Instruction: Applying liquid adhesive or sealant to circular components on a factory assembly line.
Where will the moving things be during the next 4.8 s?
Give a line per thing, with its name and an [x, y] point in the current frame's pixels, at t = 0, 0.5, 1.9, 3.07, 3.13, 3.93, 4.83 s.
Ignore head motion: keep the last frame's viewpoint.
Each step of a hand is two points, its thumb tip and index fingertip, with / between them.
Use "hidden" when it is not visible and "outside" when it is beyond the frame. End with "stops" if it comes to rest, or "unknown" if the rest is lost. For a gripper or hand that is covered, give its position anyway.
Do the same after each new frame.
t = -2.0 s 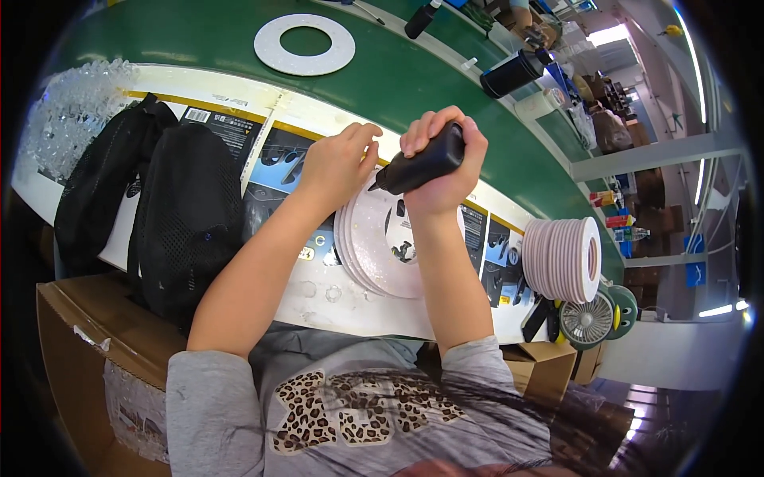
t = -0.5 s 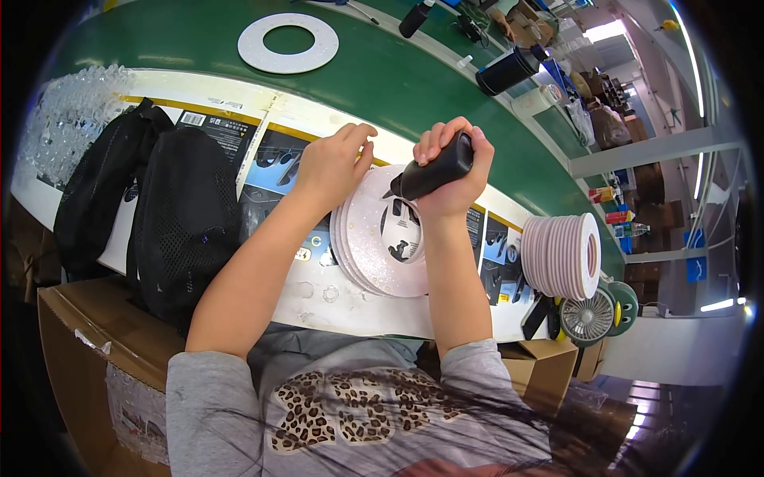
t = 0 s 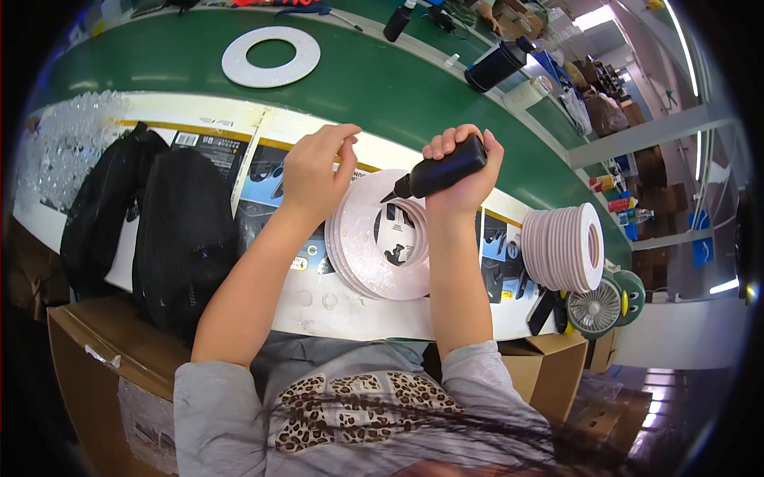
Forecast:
black glue bottle: [444, 168] [493, 201] [484, 207] [509, 223] [509, 225] [493, 238] [493, 237]
white glittery flat ring: [394, 234] [407, 229] [392, 73] stops
left hand: [350, 147]/[356, 136] [414, 285]/[415, 269] [358, 155]/[363, 129] [356, 168]/[361, 145] [357, 169]/[361, 146] [358, 174]/[365, 151] [356, 175]/[364, 153]
right hand: [491, 134]/[463, 141] [515, 190]/[511, 187] [519, 200]/[500, 189] [523, 211]/[530, 207] [519, 216]/[528, 213] [490, 231]/[511, 210] [490, 230]/[511, 210]

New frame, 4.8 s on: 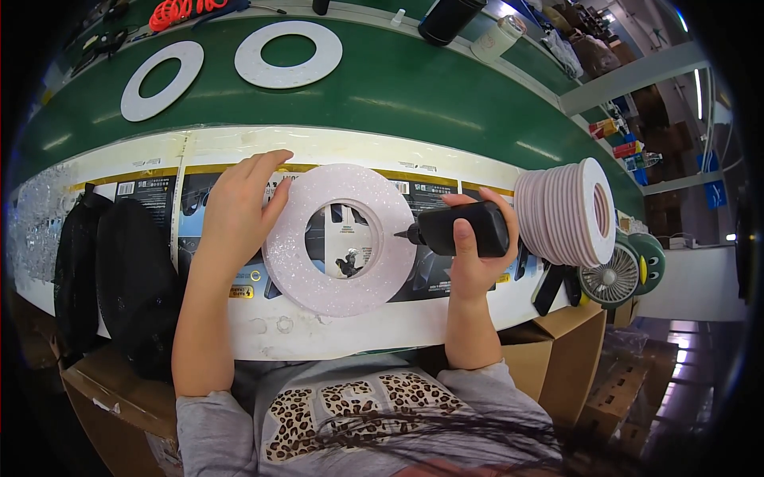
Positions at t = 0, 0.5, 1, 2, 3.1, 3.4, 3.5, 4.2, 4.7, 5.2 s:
black glue bottle: [458, 230] [455, 237] [452, 234] [488, 225] [484, 245] [485, 245] [486, 244] [485, 228] [480, 226] [478, 226]
right hand: [452, 221]/[480, 189] [449, 229]/[469, 193] [449, 227]/[464, 191] [521, 210]/[513, 191] [533, 238]/[501, 231] [535, 239]/[502, 234] [534, 242]/[503, 233] [491, 224]/[495, 195] [474, 214]/[487, 186] [473, 213]/[485, 186]

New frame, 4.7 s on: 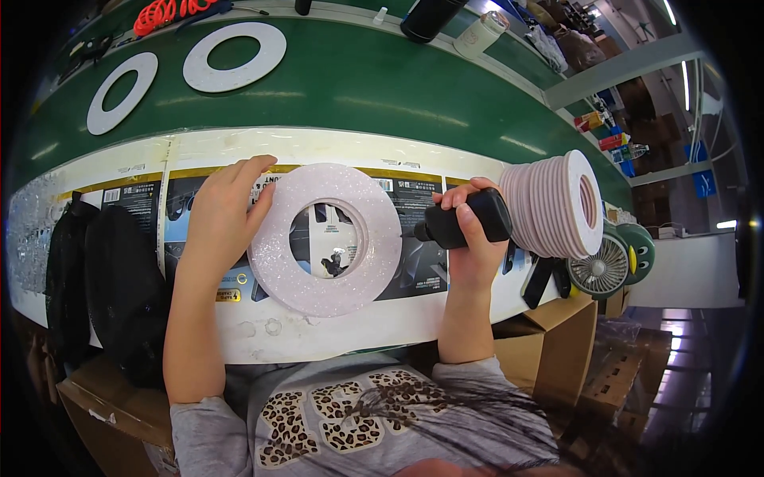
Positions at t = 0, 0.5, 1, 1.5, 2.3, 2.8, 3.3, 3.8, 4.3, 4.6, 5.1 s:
black glue bottle: [464, 221] [463, 221] [461, 219] [465, 231] [456, 228] [457, 227] [466, 233] [423, 278] [418, 273] stops
right hand: [458, 209]/[471, 180] [456, 208]/[469, 181] [454, 206]/[467, 180] [459, 227]/[469, 195] [445, 226]/[453, 195] [443, 223]/[452, 194] [461, 232]/[471, 199] [411, 276]/[428, 248] [404, 271]/[418, 239] stops

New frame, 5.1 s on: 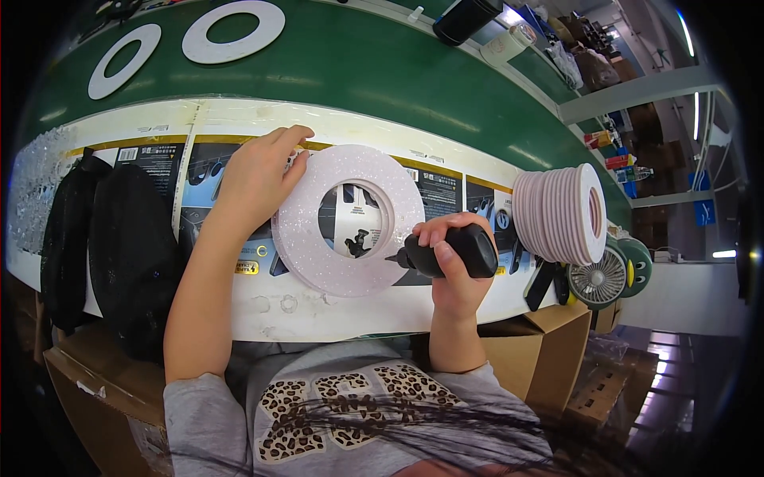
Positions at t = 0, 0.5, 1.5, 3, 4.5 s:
black glue bottle: [448, 253] [441, 262] [433, 261] [440, 287] [453, 281]
right hand: [434, 248]/[449, 220] [427, 263]/[445, 232] [425, 261]/[435, 230] [440, 292]/[445, 260] [457, 280]/[464, 251]

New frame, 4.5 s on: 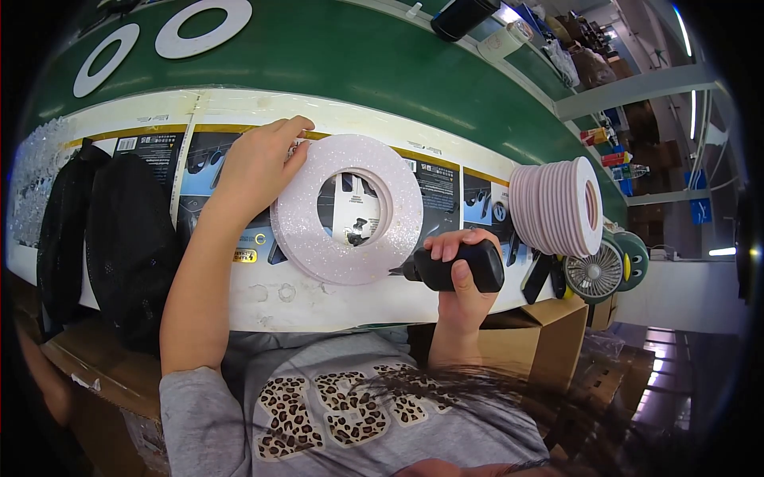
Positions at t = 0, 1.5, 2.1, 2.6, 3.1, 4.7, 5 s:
black glue bottle: [454, 267] [391, 239] [404, 247] [370, 256] [367, 256] [332, 212] [346, 213]
right hand: [458, 265]/[464, 238] [381, 231]/[393, 199] [395, 240]/[413, 207] [355, 258]/[366, 219] [353, 258]/[361, 219] [308, 203]/[325, 165] [326, 200]/[347, 157]

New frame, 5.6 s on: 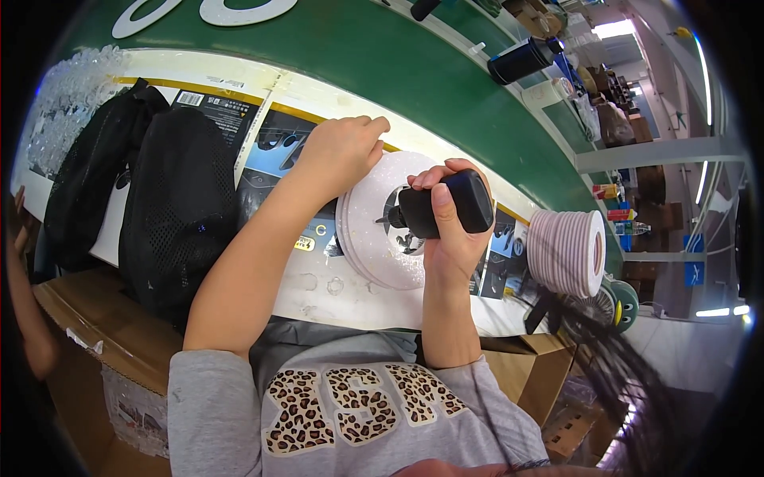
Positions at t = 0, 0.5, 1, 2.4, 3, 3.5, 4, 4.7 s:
black glue bottle: [441, 206] [450, 203] [496, 214] [483, 271] [473, 269] [490, 259] [478, 247] [498, 258]
white glittery flat ring: [405, 219] [405, 219] [416, 222] [442, 67] stops
left hand: [378, 143]/[380, 130] [379, 138]/[381, 128] [399, 184]/[385, 156] [359, 118]/[345, 127] unknown
right hand: [432, 187]/[446, 161] [446, 181]/[458, 161] [518, 195]/[513, 175] [479, 264]/[494, 241] [469, 261]/[479, 238] [508, 248]/[514, 228] [497, 232]/[500, 219] [515, 245]/[521, 229]

